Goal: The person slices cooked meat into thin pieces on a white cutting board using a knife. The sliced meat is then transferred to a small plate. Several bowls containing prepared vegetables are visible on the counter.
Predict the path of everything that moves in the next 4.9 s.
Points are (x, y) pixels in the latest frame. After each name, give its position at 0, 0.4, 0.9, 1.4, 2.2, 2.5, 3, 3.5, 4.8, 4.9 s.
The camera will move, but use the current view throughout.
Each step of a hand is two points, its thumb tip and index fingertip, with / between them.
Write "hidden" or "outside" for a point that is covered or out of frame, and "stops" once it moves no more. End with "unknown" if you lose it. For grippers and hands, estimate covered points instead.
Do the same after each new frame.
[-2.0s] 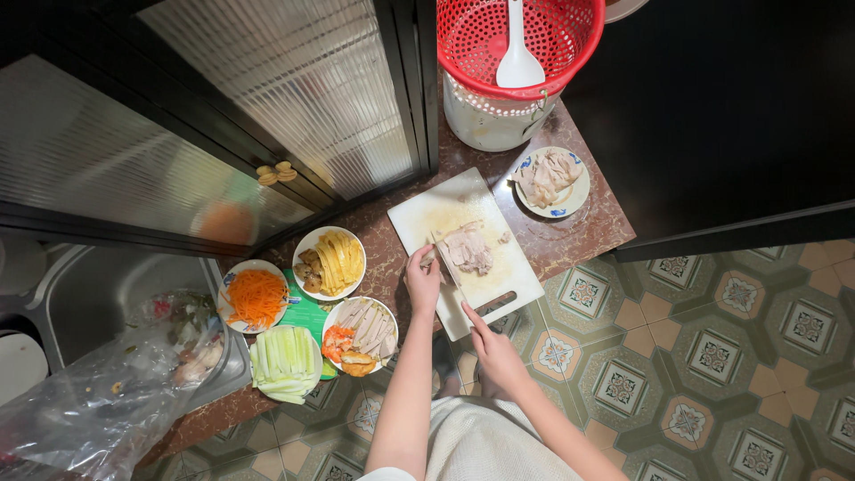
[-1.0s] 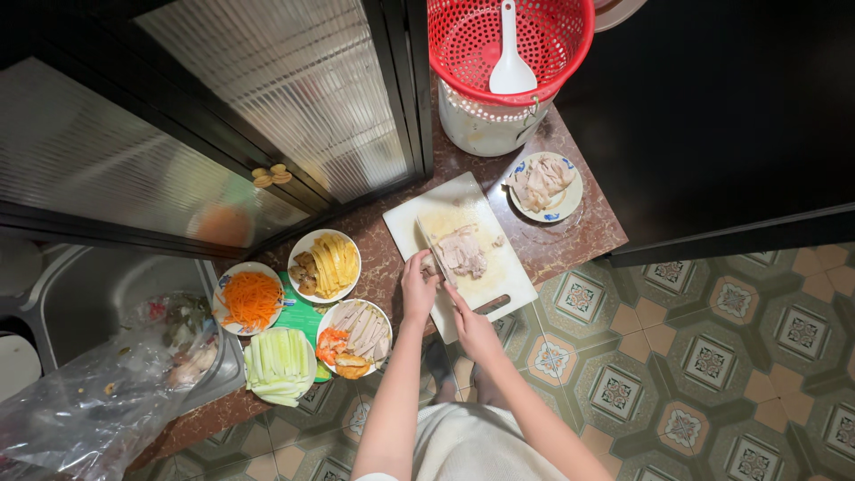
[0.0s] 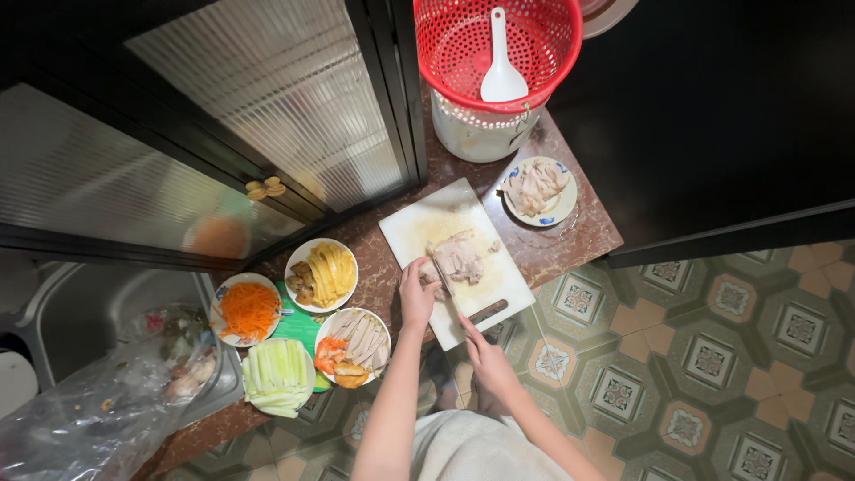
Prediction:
left hand: (438, 285)/(425, 260) (438, 287)/(425, 263) (435, 283)/(422, 260) (435, 284)/(420, 259) (426, 274)/(421, 255) stops
right hand: (465, 340)/(462, 310) (466, 338)/(461, 311) (472, 359)/(467, 331) (487, 365)/(481, 336) (470, 348)/(464, 318) (471, 348)/(464, 317) (469, 347)/(463, 317) (456, 332)/(451, 303) (463, 355)/(460, 325) (463, 351)/(460, 322)

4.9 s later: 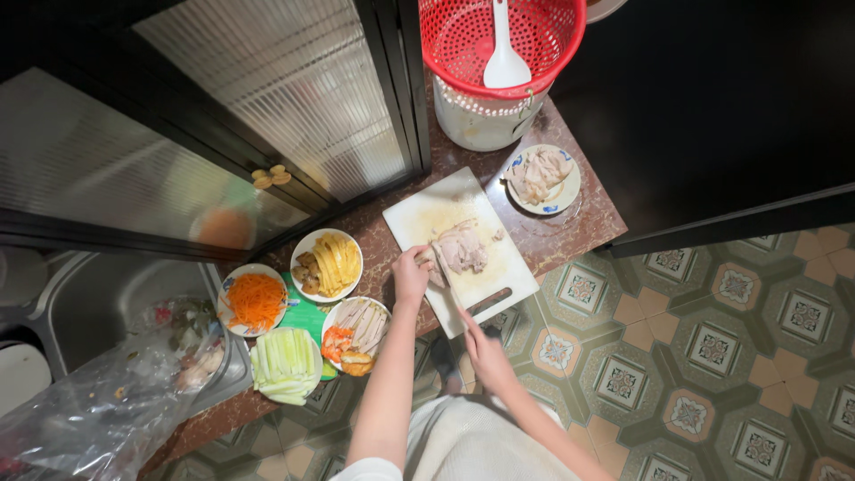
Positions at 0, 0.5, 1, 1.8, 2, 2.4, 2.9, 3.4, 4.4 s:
kitchen knife with black handle: (454, 298) (452, 287) (453, 287) (516, 305) (522, 290) (508, 297) (497, 296) (490, 312) (580, 236)
bunch of cooked meat slices: (461, 249) (461, 249) (461, 249) (456, 248) (454, 245) (453, 245) (451, 246) (452, 250) (502, 231)
left hand: (430, 263)/(425, 247) (430, 264)/(423, 248) (428, 267)/(421, 251) (440, 260)/(442, 221) (436, 257)/(445, 221) (435, 257)/(448, 223) (434, 253)/(451, 229) (440, 255)/(450, 236) (511, 236)/(493, 229)
right hand: (466, 336)/(463, 307) (464, 326)/(460, 298) (464, 325)/(461, 297) (515, 339)/(534, 308) (518, 332)/(528, 306) (510, 330)/(507, 316) (505, 324)/(503, 314) (500, 326)/(492, 323) (604, 238)/(593, 246)

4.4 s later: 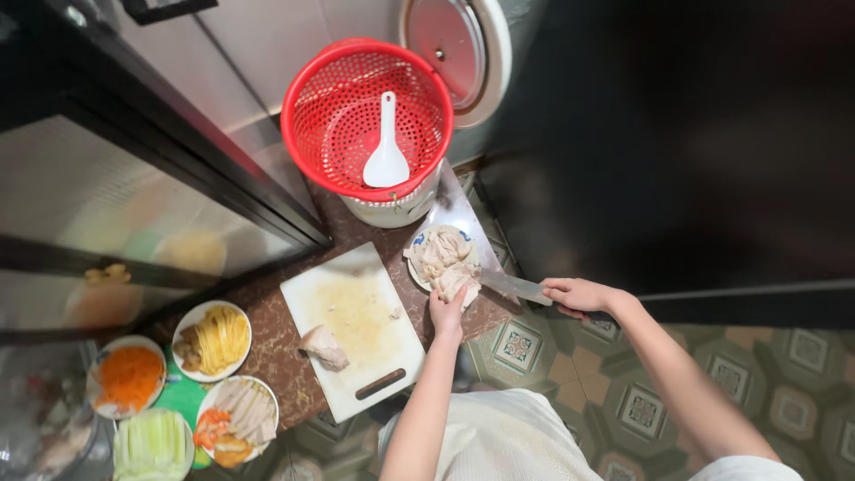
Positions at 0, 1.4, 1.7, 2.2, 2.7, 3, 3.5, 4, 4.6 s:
kitchen knife with black handle: (524, 290) (528, 219) (529, 220) (524, 223) (530, 224) (540, 230) (549, 236) (560, 243) (547, 233)
bunch of cooked meat slices: (456, 282) (486, 244) stops
left hand: (463, 287)/(448, 279) (497, 248)/(473, 244) (494, 249)/(470, 243) (500, 258)/(463, 238) (497, 257)/(468, 233) (487, 251)/(472, 227) (436, 252)/(431, 246) (439, 239)/(444, 219) (442, 299)/(435, 293)
right hand: (546, 292)/(539, 298) (539, 251)/(539, 232) (541, 252)/(541, 234) (535, 252)/(535, 232) (539, 253)/(538, 236) (547, 258)/(546, 240) (556, 271)/(556, 252) (564, 280)/(566, 261) (554, 267)/(553, 248)

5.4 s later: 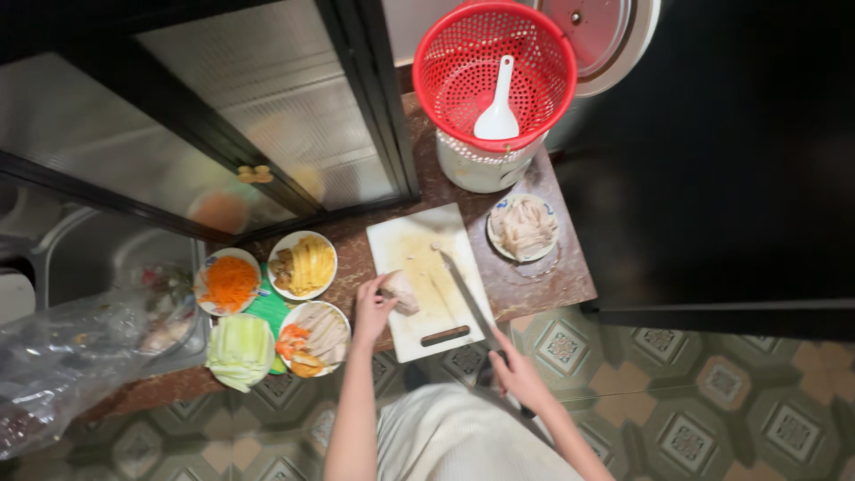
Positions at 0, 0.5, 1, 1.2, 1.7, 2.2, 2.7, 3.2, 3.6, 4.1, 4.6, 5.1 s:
kitchen knife with black handle: (478, 318) (419, 318) (406, 322) (405, 324) (389, 303) (401, 322) (395, 310) (397, 313) (394, 315) (399, 330) (404, 333) (390, 329)
chunk of cooked meat: (398, 291) (390, 277) (379, 281) (381, 284) (380, 284) (382, 288) (382, 290) (383, 293) (381, 291) (387, 295) (385, 293) (379, 288)
left hand: (395, 300)/(383, 276) (396, 282)/(388, 260) (386, 285)/(381, 265) (387, 286)/(382, 267) (387, 287)/(381, 269) (385, 289)/(380, 271) (387, 291)/(381, 271) (387, 292)/(382, 273) (387, 292)/(382, 274) (389, 292)/(384, 275) (387, 290)/(382, 272) (380, 289)/(380, 271)
right hand: (491, 356)/(492, 324) (434, 366)/(429, 330) (421, 370)/(413, 335) (420, 371)/(412, 335) (402, 349)/(397, 314) (413, 370)/(409, 333) (405, 357)/(404, 321) (403, 358)/(404, 323) (402, 360)/(403, 325) (403, 377)/(407, 342) (410, 380)/(413, 346) (396, 376)/(397, 341)

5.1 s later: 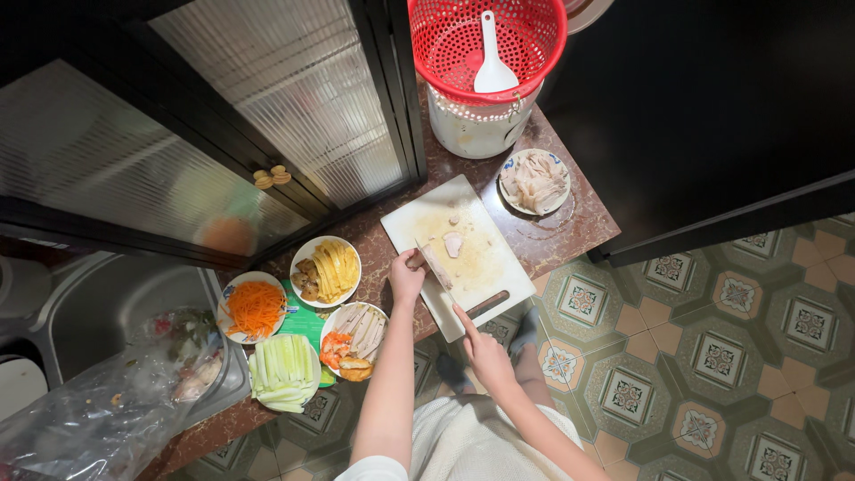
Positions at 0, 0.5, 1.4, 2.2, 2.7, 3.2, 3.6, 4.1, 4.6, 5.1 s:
kitchen knife with black handle: (449, 295) (441, 278) (442, 276) (443, 280) (443, 278) (447, 283) (457, 295) stops
right hand: (467, 339)/(460, 304) (456, 324)/(450, 288) (460, 321)/(452, 286) (462, 320)/(454, 286) (461, 318)/(454, 285) (462, 324)/(458, 289) (473, 335)/(467, 301) (475, 338)/(469, 304) (467, 331)/(460, 296) (467, 336)/(460, 300)

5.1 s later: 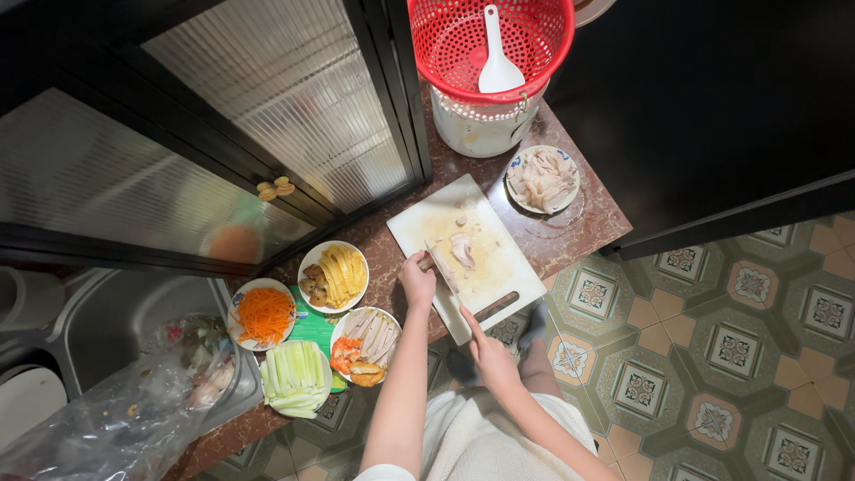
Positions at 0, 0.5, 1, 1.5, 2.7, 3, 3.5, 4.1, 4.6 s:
kitchen knife with black handle: (456, 297) (445, 276) (443, 275) (447, 278) (451, 305) (456, 303) (467, 299) (462, 305) (454, 297)
chunk of cooked meat: (427, 265) (427, 265) (427, 267) (429, 269) (431, 282) (432, 279) (434, 274) (430, 268) (426, 268)
right hand: (472, 341)/(465, 306) (461, 321)/(455, 286) (457, 320)/(452, 285) (459, 319)/(454, 285) (468, 338)/(463, 306) (477, 346)/(469, 311) (487, 342)/(480, 308) (483, 351)/(474, 318) (473, 340)/(464, 304)

